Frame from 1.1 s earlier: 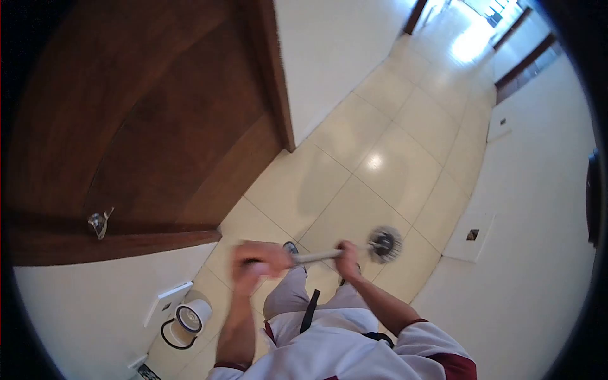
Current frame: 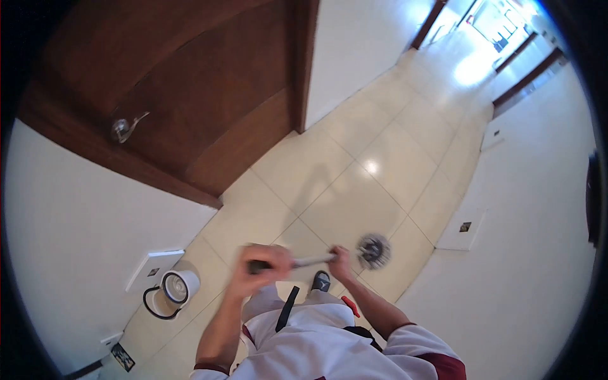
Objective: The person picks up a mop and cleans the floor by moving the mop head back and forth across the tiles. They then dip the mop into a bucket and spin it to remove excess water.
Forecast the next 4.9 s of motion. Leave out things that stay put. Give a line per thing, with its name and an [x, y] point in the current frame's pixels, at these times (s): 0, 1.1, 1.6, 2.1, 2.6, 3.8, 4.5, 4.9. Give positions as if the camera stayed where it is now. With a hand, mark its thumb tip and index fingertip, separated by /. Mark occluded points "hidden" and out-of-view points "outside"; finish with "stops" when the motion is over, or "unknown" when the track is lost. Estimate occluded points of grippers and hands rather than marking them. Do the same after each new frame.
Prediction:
spin mop with metal handle: [323, 258] [170, 215] [163, 230] [229, 198] [349, 287] [270, 280] [274, 343] [286, 344]
left hand: [283, 278]/[282, 276] [102, 264]/[113, 263] [83, 302]/[93, 307] [103, 254]/[121, 259] [311, 295]/[311, 297] [199, 280]/[208, 283] outside/[210, 379] [225, 367]/[233, 368]
right hand: [329, 260]/[330, 253] [199, 218]/[197, 214] [166, 261]/[168, 257] [213, 217]/[214, 213] [348, 282]/[352, 282] [293, 282]/[294, 277] [282, 325]/[289, 317] [306, 330]/[308, 326]

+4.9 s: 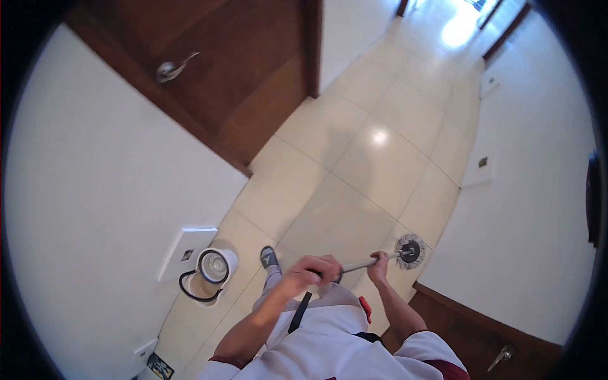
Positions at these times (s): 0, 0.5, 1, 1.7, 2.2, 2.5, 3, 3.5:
spin mop with metal handle: [365, 263] [214, 206] [400, 273] [202, 230] [341, 332] [204, 307] [220, 326] [229, 327]
left hand: [321, 278]/[328, 281] [127, 248]/[136, 252] [342, 304]/[349, 297] [90, 288]/[100, 275] [293, 366]/[303, 359] [117, 341]/[127, 340] [123, 364]/[133, 356] [148, 345]/[157, 345]
right hand: [371, 262]/[372, 257] [233, 204]/[232, 199] [368, 268]/[373, 265] [194, 242]/[197, 232] [354, 313]/[356, 310] [224, 294]/[226, 288] [232, 309]/[236, 302] [254, 315]/[254, 310]

